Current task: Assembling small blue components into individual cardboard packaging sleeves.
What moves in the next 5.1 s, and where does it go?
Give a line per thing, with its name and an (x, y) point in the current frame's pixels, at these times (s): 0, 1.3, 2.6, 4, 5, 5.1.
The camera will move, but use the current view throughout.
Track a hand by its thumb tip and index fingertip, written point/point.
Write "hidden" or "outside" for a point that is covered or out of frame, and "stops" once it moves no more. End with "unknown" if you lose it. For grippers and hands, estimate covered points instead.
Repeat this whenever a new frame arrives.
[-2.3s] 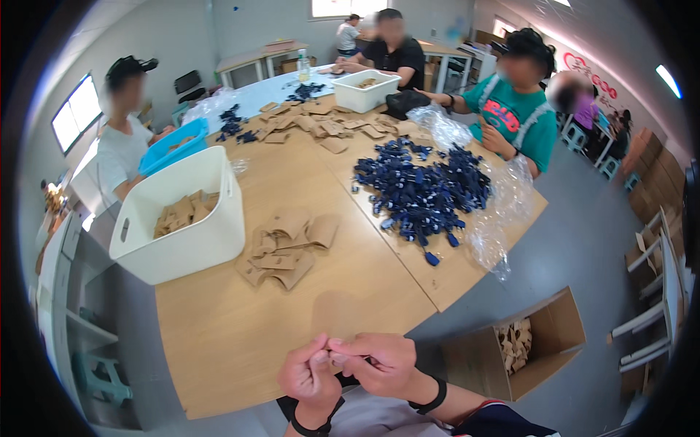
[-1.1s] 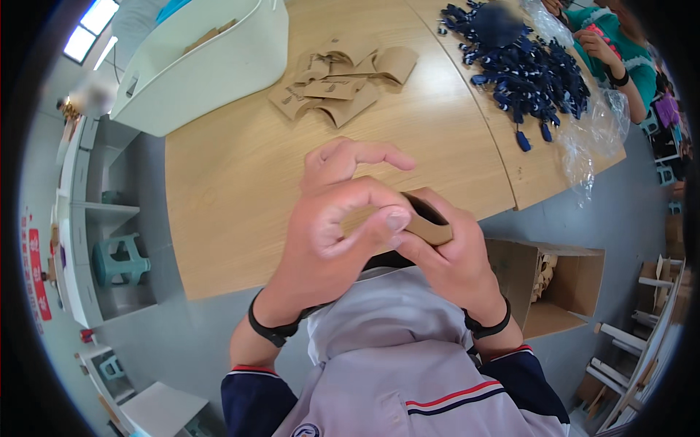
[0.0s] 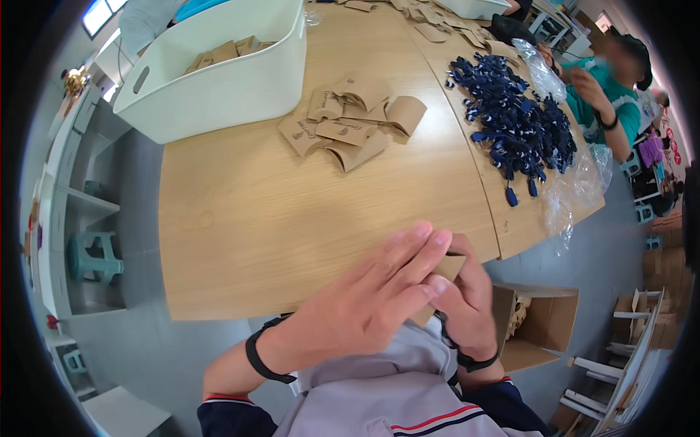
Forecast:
brown cardboard sleeve: (440, 282) (425, 280) (357, 226) hidden hidden hidden
coiled dark blue earphones: hidden hidden hidden (575, 197) (479, 203) (488, 198)
left hand: (407, 285)/(412, 283) (404, 261)/(416, 253) (353, 254)/(351, 235) (468, 208)/(481, 162) (426, 179)/(404, 179) (370, 179)/(361, 151)
right hand: (428, 278)/(424, 239) (405, 264)/(402, 240) (390, 230)/(364, 221) (546, 181)/(563, 169) (488, 199)/(487, 179) (494, 198)/(494, 177)

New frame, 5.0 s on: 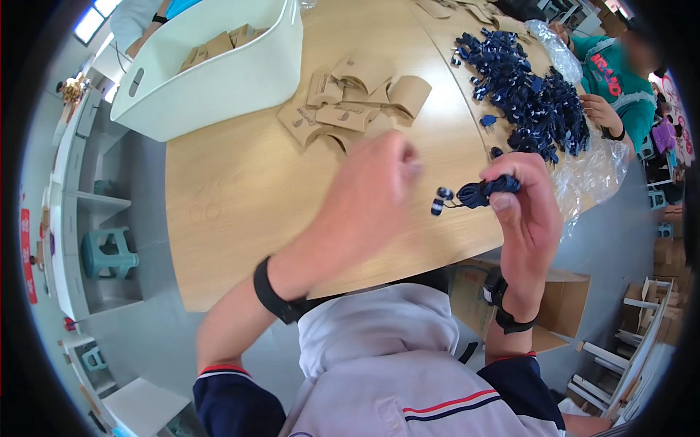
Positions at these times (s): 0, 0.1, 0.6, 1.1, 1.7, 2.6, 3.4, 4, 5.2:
brown cardboard sleeve: (361, 133) (369, 129) (359, 132) (441, 257) (419, 264) (390, 243) (430, 203) (435, 280) hidden
coiled dark blue earphones: (481, 192) (490, 188) (556, 162) (502, 259) (429, 248) hidden hidden hidden hidden
left hand: (427, 165)/(405, 165) (371, 164)/(361, 136) (350, 150)/(362, 128) (469, 272)/(476, 242) (450, 276)/(460, 251) (406, 249)/(420, 237) (415, 251)/(423, 229) (411, 298)/(406, 265) (442, 256)/(443, 236)
right hand: (491, 189)/(490, 167) (498, 188)/(497, 166) (570, 163)/(587, 132) (552, 242)/(543, 209) (452, 261)/(437, 246) (440, 269)/(440, 238) (438, 267)/(445, 249) (423, 312)/(386, 270) (467, 213)/(466, 182)

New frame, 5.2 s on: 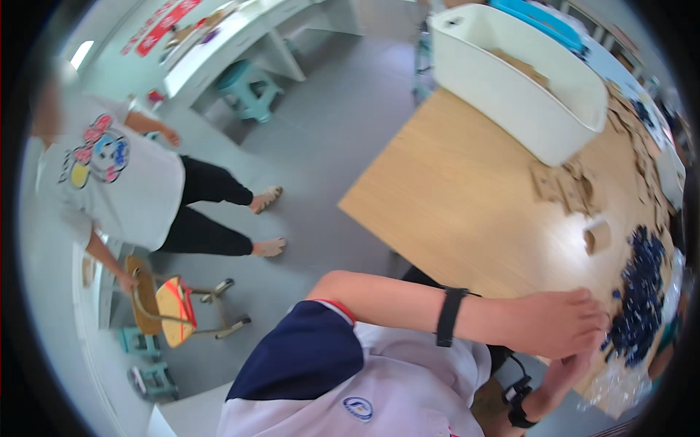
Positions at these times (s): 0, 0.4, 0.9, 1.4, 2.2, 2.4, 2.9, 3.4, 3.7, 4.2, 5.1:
brown cardboard sleeve: hidden (574, 365) (590, 328) (608, 305) (559, 369) (534, 390) (589, 341) (596, 323) (617, 232) hidden hidden
coiled dark blue earphones: (598, 333) (598, 333) (598, 333) (598, 333) (598, 333) (598, 333) (598, 333) (598, 333) (598, 333) (591, 328) (624, 366)
left hand: (572, 348)/(585, 336) (567, 359)/(593, 348) (586, 338)/(594, 328) (594, 328)/(606, 319) (565, 346)/(572, 350) (556, 370)/(558, 377) (571, 352)/(590, 341) (580, 335)/(594, 327) (618, 221)/(613, 200) (544, 113)/(551, 94) unknown
right hand: (576, 337)/(587, 318) (595, 352)/(600, 329) (581, 343)/(590, 338) (594, 338)/(606, 328) (541, 365)/(553, 346) (517, 404)/(515, 377) (604, 331)/(591, 313) (583, 346)/(593, 337) (581, 360)/(601, 344) (588, 336)/(596, 320) (623, 375)/(635, 363)

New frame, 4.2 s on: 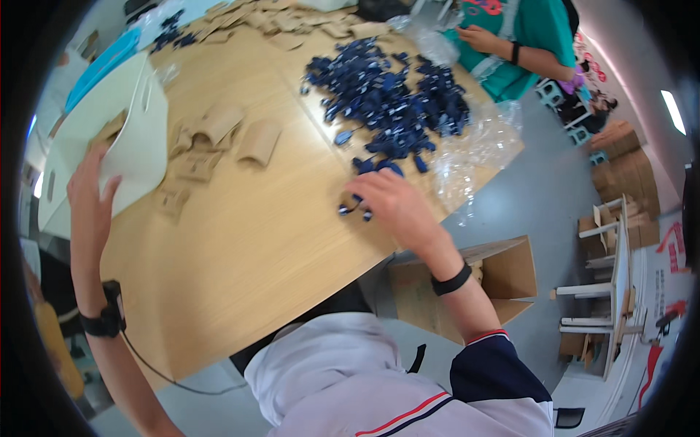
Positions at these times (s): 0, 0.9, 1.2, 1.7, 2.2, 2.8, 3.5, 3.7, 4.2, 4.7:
brown cardboard sleeve: (173, 200) (173, 200) (173, 200) (173, 200) (184, 215) (188, 240) (317, 308) (311, 315) (295, 325) (285, 321)
coiled dark blue earphones: (359, 196) (366, 257) (313, 314) (309, 279) (317, 252) (360, 239) (264, 392) (269, 369) (302, 329) (286, 311)
right hand: (370, 200)/(355, 183) (407, 237)/(395, 215) (373, 280)/(346, 251) (317, 289)/(308, 238) (337, 253)/(315, 236) (395, 221)/(409, 166) (379, 381)/(380, 314) (338, 357)/(309, 328) (312, 329)/(288, 331) (313, 330)/(280, 323)

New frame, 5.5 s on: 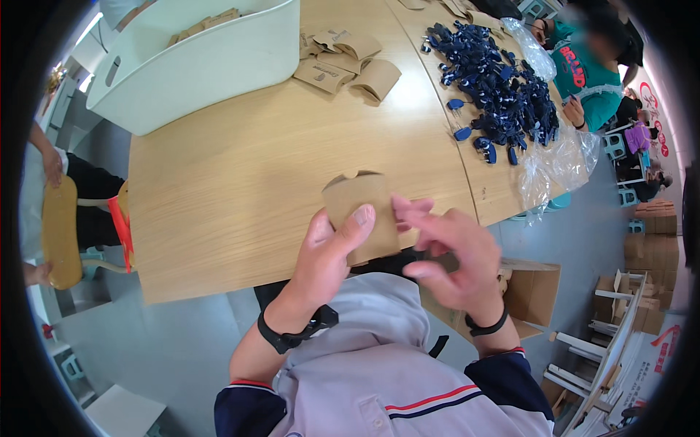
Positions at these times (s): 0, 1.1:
brown cardboard sleeve: (362, 215) (441, 217)
left hand: (370, 202)/(398, 196) (388, 272)/(412, 260)
right hand: (402, 264)/(410, 221) (429, 213)/(383, 204)

